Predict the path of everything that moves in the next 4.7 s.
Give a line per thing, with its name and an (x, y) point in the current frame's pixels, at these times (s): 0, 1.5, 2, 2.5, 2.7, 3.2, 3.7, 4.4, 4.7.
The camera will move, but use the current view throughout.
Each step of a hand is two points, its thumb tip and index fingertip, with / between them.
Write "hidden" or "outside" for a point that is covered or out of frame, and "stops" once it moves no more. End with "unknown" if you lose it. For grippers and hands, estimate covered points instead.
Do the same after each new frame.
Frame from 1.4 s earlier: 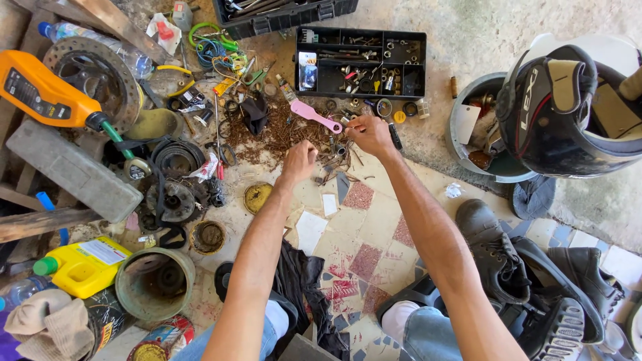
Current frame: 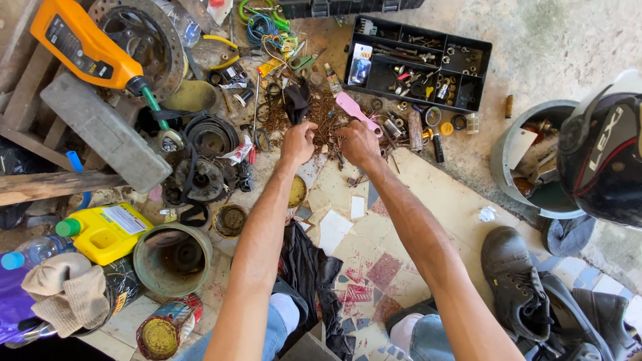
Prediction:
small thin rusty nail: hidden (370, 91) (390, 72) (379, 73) (381, 72) (381, 75) (384, 53) (397, 71) (409, 87)
small clear tube container with rusty contents: (415, 130) (415, 130) (415, 130) (415, 130) (415, 130) (407, 115) (401, 104) (406, 77) (439, 8)
left hand: (310, 137)/(316, 128) (365, 96)/(368, 93) (375, 69)/(384, 69) (371, 70)/(378, 61) (367, 71)/(371, 65) (382, 80)/(384, 68) (386, 67)/(387, 53) (387, 70)/(391, 49) (399, 112)/(407, 94)
right hand: (345, 143)/(337, 135) (382, 96)/(375, 91) (401, 83)/(398, 72) (393, 79)/(387, 79) (401, 72)/(394, 76) (403, 121)/(411, 111) (405, 115)/(418, 98) (396, 92)/(413, 69) (434, 7)/outside

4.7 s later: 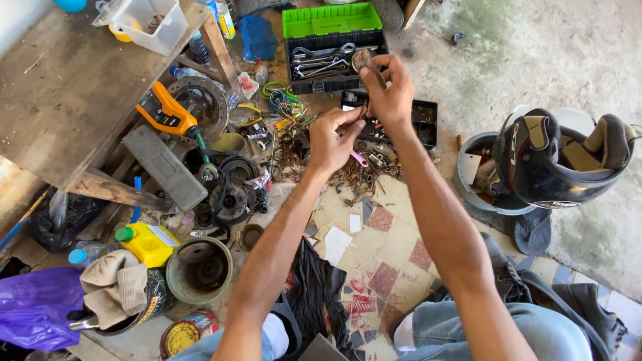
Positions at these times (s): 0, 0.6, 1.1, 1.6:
small thin rusty nail: (363, 109) (354, 108) (346, 106) (368, 122)
small clear tube container with rusty contents: (367, 67) (345, 96) (369, 65) (370, 79)
left hand: (361, 125)/(362, 113) (341, 114)/(344, 108) (341, 119)/(350, 110) (360, 137)/(370, 123)
right hand: (367, 69)/(375, 63) (342, 98)/(349, 89) (369, 69)/(372, 67) (368, 78)/(374, 74)

